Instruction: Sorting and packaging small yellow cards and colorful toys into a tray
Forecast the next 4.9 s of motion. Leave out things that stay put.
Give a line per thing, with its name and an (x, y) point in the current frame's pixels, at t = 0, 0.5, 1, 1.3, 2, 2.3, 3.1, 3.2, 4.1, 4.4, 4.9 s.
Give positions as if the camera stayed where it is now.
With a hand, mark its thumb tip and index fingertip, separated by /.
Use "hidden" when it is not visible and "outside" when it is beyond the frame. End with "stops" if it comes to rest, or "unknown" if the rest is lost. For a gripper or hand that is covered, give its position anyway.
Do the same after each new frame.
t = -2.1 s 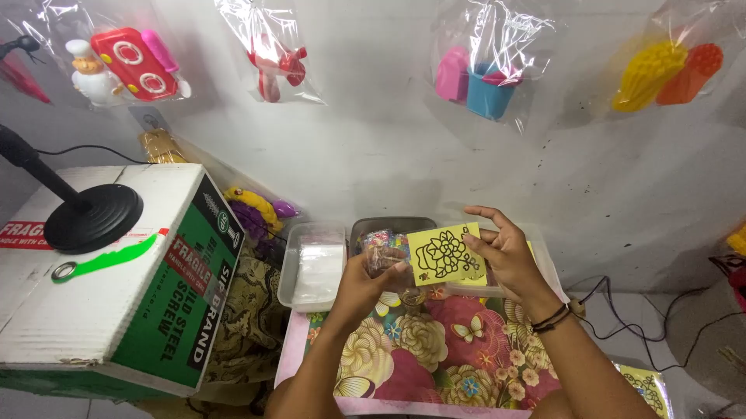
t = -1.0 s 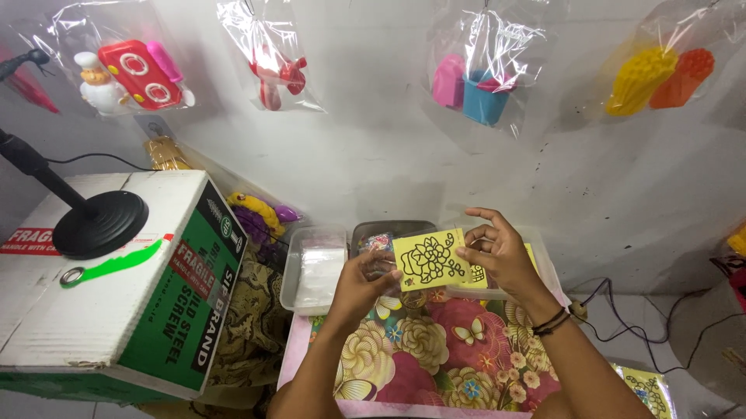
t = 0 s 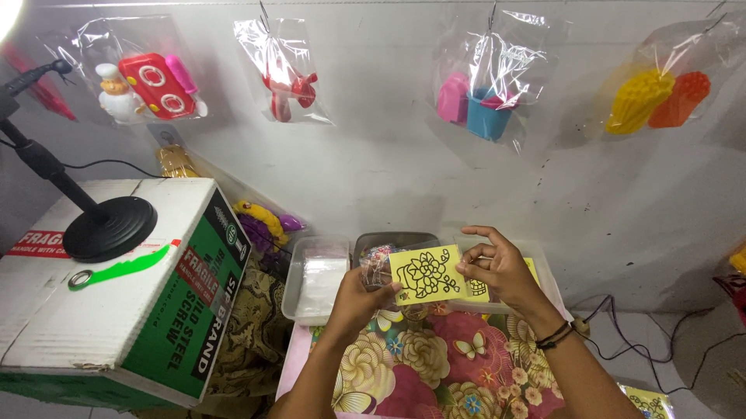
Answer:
yellow card with flower drawing: (427, 275) (423, 275) (423, 275) (421, 275) (416, 280) (416, 281) (411, 283) (408, 281) (408, 281) (410, 285) (412, 288)
clear plastic sleeve: (390, 274) (412, 275) (416, 275) (418, 275) (421, 279) (421, 280) (420, 280) (418, 278) (421, 278) (422, 283) (423, 286)
left hand: (398, 285)/(391, 278) (405, 291)/(397, 275) (409, 293)/(401, 274) (409, 295)/(402, 278) (412, 295)/(403, 282) (411, 294)/(404, 283) (414, 295)/(406, 282) (412, 294)/(404, 281) (408, 294)/(401, 279) (410, 297)/(405, 282) (413, 302)/(408, 285)
right hand: (462, 269)/(465, 230) (461, 270)/(464, 229) (459, 268)/(464, 227) (458, 271)/(463, 228) (457, 274)/(458, 230) (456, 273)/(457, 232) (455, 273)/(453, 237) (460, 270)/(457, 236) (463, 265)/(455, 262) (453, 281)/(446, 277) (450, 286)/(446, 285)

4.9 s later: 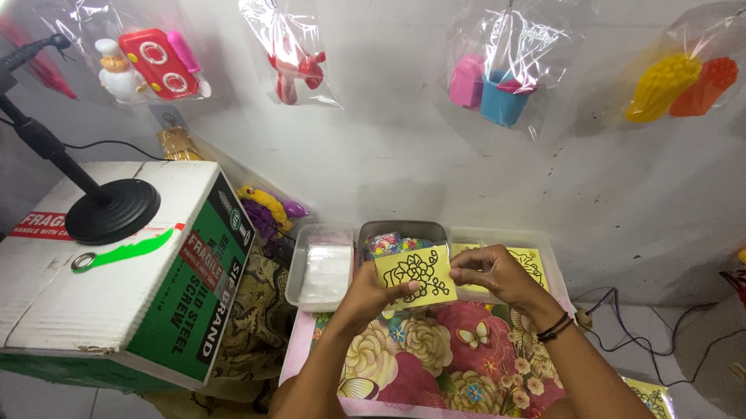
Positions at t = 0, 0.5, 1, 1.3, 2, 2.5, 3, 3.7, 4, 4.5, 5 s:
yellow card with flower drawing: (416, 277) (417, 276) (423, 282) (424, 298) (421, 305) (417, 302) (417, 287) (382, 250) (386, 254) (391, 256) (392, 257)
clear plastic sleeve: (427, 275) (427, 273) (433, 278) (433, 292) (429, 297) (424, 289) (424, 276) (385, 239) (391, 242) (396, 244) (397, 245)
left hand: (417, 290)/(412, 274) (416, 284)/(412, 271) (388, 250)/(399, 257) (407, 290)/(409, 282) (412, 302)/(416, 293) (407, 294)/(408, 282) (406, 287)/(406, 275) (374, 252)/(375, 243) (378, 255)/(379, 245) (381, 258)/(382, 246) (383, 261)/(384, 249)
right hand: (455, 275)/(451, 274) (455, 271)/(447, 271) (457, 273)/(455, 274) (453, 287)/(450, 288) (451, 290)/(452, 294) (484, 231)/(454, 267) (457, 251)/(455, 268) (437, 315)/(426, 299) (426, 323)/(427, 313) (424, 316)/(419, 307) (428, 314)/(420, 301)

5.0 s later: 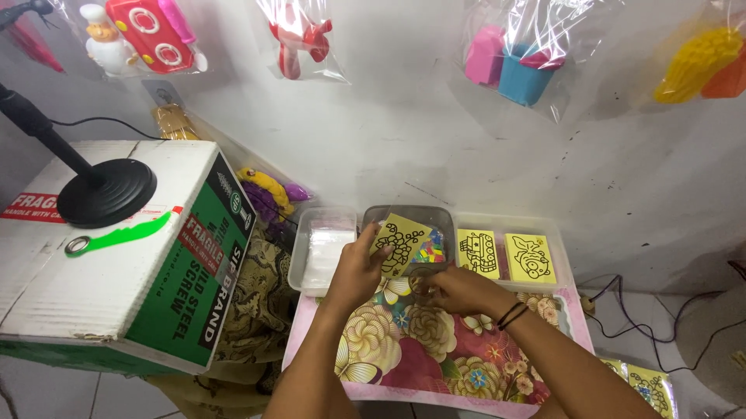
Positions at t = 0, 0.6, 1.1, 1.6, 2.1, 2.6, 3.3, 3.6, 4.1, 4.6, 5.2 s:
right hand: (432, 303)/(424, 289) (433, 298)/(429, 291) (433, 296)/(429, 294) (437, 294)/(429, 294) (445, 283)/(441, 287) (465, 290)/(461, 287) (463, 293)/(458, 297) stops

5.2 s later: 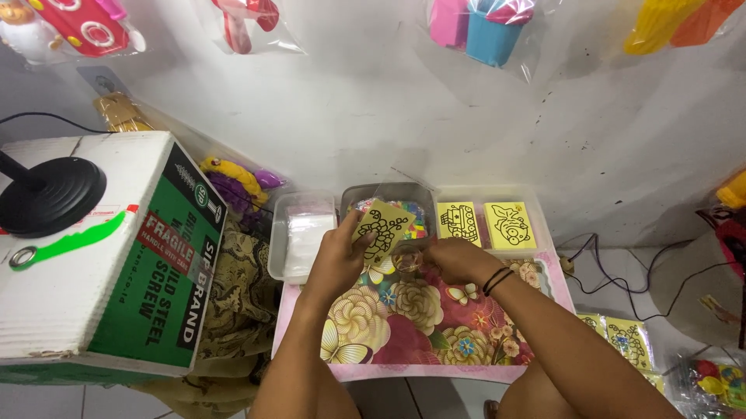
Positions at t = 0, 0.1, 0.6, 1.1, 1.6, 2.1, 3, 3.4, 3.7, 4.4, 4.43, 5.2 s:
yellow card with flower drawing: (382, 229) (382, 229) (382, 230) (381, 231) (380, 232) (380, 234) (388, 242) (394, 268) (395, 273) (403, 286) (404, 286) (409, 279)
clear plastic sleeve: (389, 219) (389, 219) (389, 220) (388, 220) (388, 221) (387, 223) (396, 231) (404, 259) (407, 264) (415, 277) (416, 277) (420, 271)
left hand: (368, 239)/(371, 208) (369, 239)/(371, 210) (369, 239)/(372, 218) (368, 239)/(370, 219) (366, 239)/(370, 221) (370, 240)/(372, 225) (377, 251)/(377, 234) (378, 269)/(381, 256) (379, 269)/(381, 256) (396, 279)/(401, 270) (396, 278)/(401, 269) (399, 269)/(404, 260)
right hand: (443, 271)/(442, 271) (442, 271)/(442, 271) (444, 274)/(443, 270) (453, 270)/(444, 274) (452, 256)/(440, 253) (452, 249)/(439, 249) (459, 231)/(444, 229) (460, 224)/(447, 220) (457, 235)/(444, 226) (433, 255)/(440, 255) (432, 255)/(439, 254) (432, 244)/(432, 235)

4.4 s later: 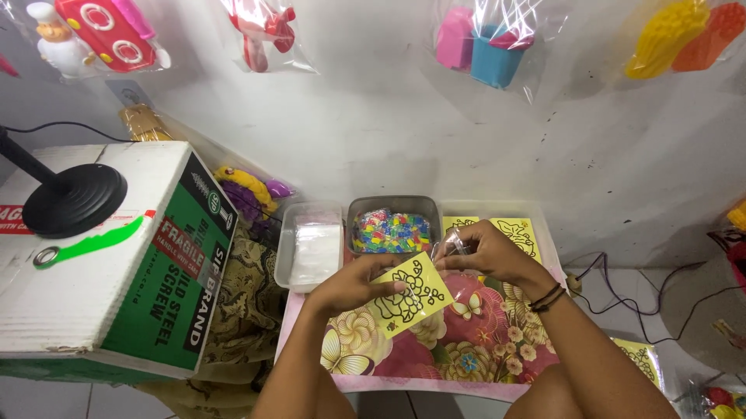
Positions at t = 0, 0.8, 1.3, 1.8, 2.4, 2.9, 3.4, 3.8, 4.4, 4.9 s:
yellow card with flower drawing: (409, 294) (413, 288) (413, 291) (411, 296) (404, 297) (407, 300) (409, 300) (417, 266) (413, 261) (408, 264)
clear plastic sleeve: (421, 286) (425, 281) (424, 284) (422, 288) (417, 289) (420, 293) (421, 294) (428, 263) (425, 259) (422, 262)
left hand: (401, 286)/(406, 278) (404, 278)/(409, 270) (404, 272)/(412, 270) (406, 272)/(409, 279) (402, 274)/(406, 280) (404, 280)/(406, 285) (406, 279)/(407, 281) (393, 261)/(397, 254) (407, 267)/(405, 249) (401, 267)/(398, 250)
right hand: (437, 265)/(444, 265) (437, 254)/(437, 246) (429, 260)/(430, 249) (428, 269)/(432, 261) (445, 251)/(447, 231) (431, 275)/(426, 267) (417, 275)/(422, 274) (432, 249)/(436, 248) (424, 256)/(430, 238) (435, 259)/(433, 258)

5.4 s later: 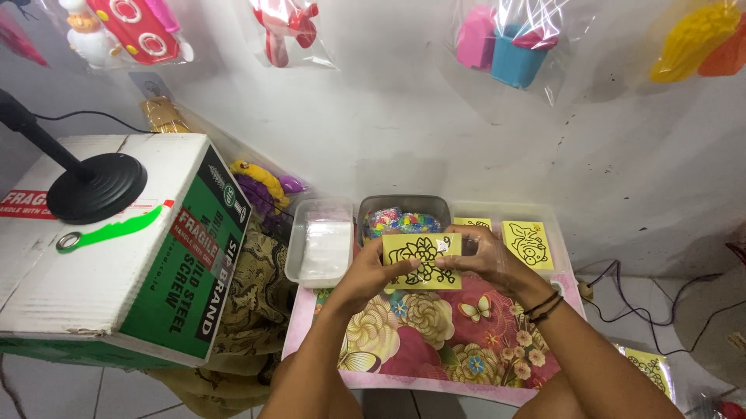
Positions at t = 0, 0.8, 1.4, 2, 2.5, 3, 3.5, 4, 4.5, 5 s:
yellow card with flower drawing: (422, 262) (421, 262) (389, 239) (358, 223) (360, 224) (358, 226) (365, 244) (369, 248) (382, 259) (402, 267)
clear plastic sleeve: (436, 261) (435, 261) (402, 236) (369, 215) (373, 217) (372, 219) (382, 239) (388, 244) (402, 257) (421, 263)
small packet of colorful pieces: hidden hidden hidden hidden hidden hidden (447, 227) (453, 234) (461, 248) (440, 251)
left hand: (413, 267)/(408, 249) (409, 266)/(409, 247) (381, 242)/(377, 232) (351, 226)/(342, 219) (353, 228)/(344, 220) (351, 230)/(343, 222) (358, 248)/(352, 236) (362, 253)/(357, 240) (375, 261)/(371, 248) (399, 274)/(392, 260)
right hand: (437, 263)/(438, 255) (431, 264)/(435, 256) (454, 223)/(448, 235) (460, 219)/(450, 216) (423, 252)/(418, 244) (439, 252)/(424, 233) (453, 229)/(447, 218) (465, 241)/(461, 230) (474, 241)/(466, 237) (458, 253)/(459, 242)

